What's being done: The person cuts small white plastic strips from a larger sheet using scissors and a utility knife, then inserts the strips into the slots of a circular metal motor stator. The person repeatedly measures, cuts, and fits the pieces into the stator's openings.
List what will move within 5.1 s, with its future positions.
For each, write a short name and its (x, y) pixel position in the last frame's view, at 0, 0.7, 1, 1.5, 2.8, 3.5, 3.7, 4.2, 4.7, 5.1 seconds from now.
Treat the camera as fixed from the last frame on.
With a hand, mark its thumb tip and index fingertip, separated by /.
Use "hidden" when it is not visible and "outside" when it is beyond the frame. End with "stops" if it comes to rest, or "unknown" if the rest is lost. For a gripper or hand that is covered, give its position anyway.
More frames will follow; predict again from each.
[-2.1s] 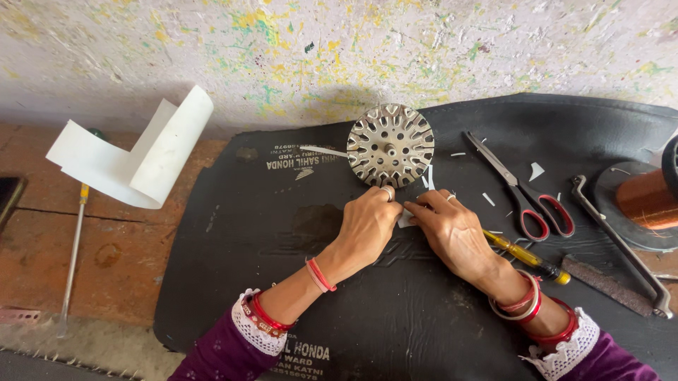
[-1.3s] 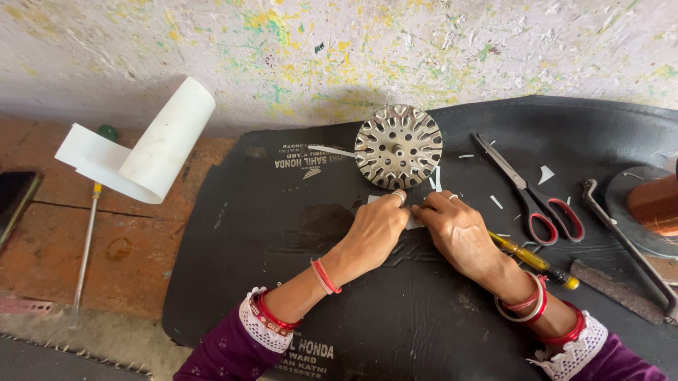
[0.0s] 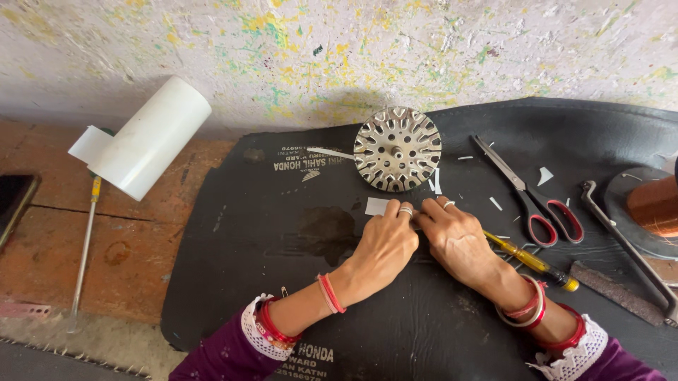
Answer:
scissors with red and black handles: (525, 194) (525, 194) (525, 194) (525, 194) (517, 185) (525, 195) (533, 173) (501, 238) (513, 251) (513, 251)
left hand: (403, 239)/(398, 239) (401, 233)/(397, 233) (393, 219)/(402, 214) (406, 200)/(413, 194) (414, 221)/(415, 216) (409, 217)/(407, 214) (401, 210)/(399, 208) (405, 235)/(404, 217) (412, 218)/(407, 214) (412, 214)/(409, 213)
right hand: (431, 235)/(418, 222) (428, 226)/(415, 215) (420, 227)/(417, 211) (415, 232)/(422, 209) (509, 165)/(509, 158) (509, 183)/(515, 177) (524, 169)/(534, 160) (469, 235)/(471, 212) (424, 219)/(418, 215) (420, 212)/(416, 211)

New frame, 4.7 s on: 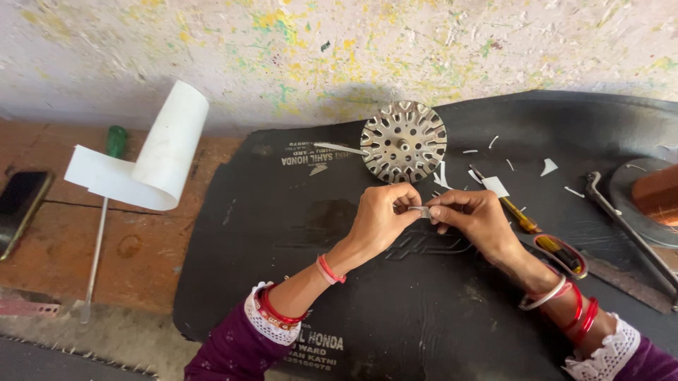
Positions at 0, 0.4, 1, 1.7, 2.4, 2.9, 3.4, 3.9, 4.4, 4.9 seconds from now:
scissors with red and black handles: (521, 246) (521, 246) (521, 246) (521, 246) (511, 220) (508, 226) (503, 230) (500, 233) stops
small white plastic square: (421, 212) (422, 204) (435, 203) (437, 203) (426, 213) (421, 214) stops
left hand: (421, 210)/(417, 206) (421, 206)/(418, 205) (432, 205)/(435, 201) (433, 204)/(436, 201) (420, 210)/(417, 201) (420, 226)/(420, 198) (421, 225)/(420, 199) (421, 226)/(419, 208) (417, 224)/(410, 222) (417, 223)/(406, 223)
right hand: (433, 211)/(427, 207) (429, 205)/(425, 204) (445, 193)/(442, 195) (448, 195)/(445, 196) (458, 203)/(469, 193) (469, 216)/(464, 196) (452, 227)/(450, 210) (447, 229)/(445, 215) (441, 227)/(442, 219) (444, 228)/(441, 221)

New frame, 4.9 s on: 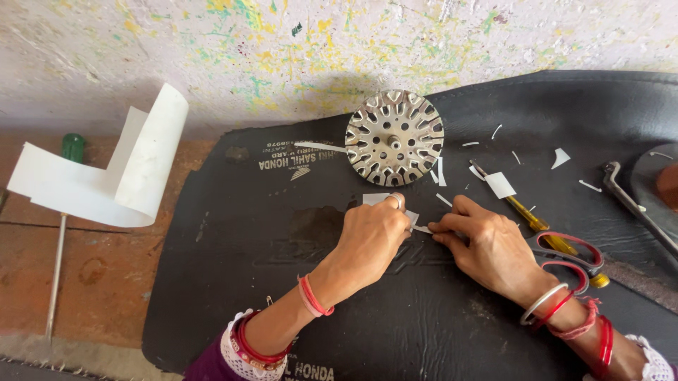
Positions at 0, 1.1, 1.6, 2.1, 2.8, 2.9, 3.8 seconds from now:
scissors with red and black handles: (500, 241) (504, 243) (503, 242) (502, 238) (510, 231) (509, 234) (516, 240)
small white plastic square: (410, 218) (412, 217) (412, 215) (409, 215) (413, 218) (412, 218) (431, 206)
left hand: (409, 233)/(397, 234) (399, 234)/(396, 236) (398, 236)/(393, 237) (398, 237)/(392, 240) (409, 227)/(413, 212) (417, 230)/(402, 212) (404, 213)/(406, 201)
right hand: (440, 237)/(436, 229) (442, 231)/(442, 224) (441, 233)/(438, 227) (443, 226)/(440, 218) (453, 215)/(453, 204) (448, 217)/(448, 206) (452, 220)/(450, 210)

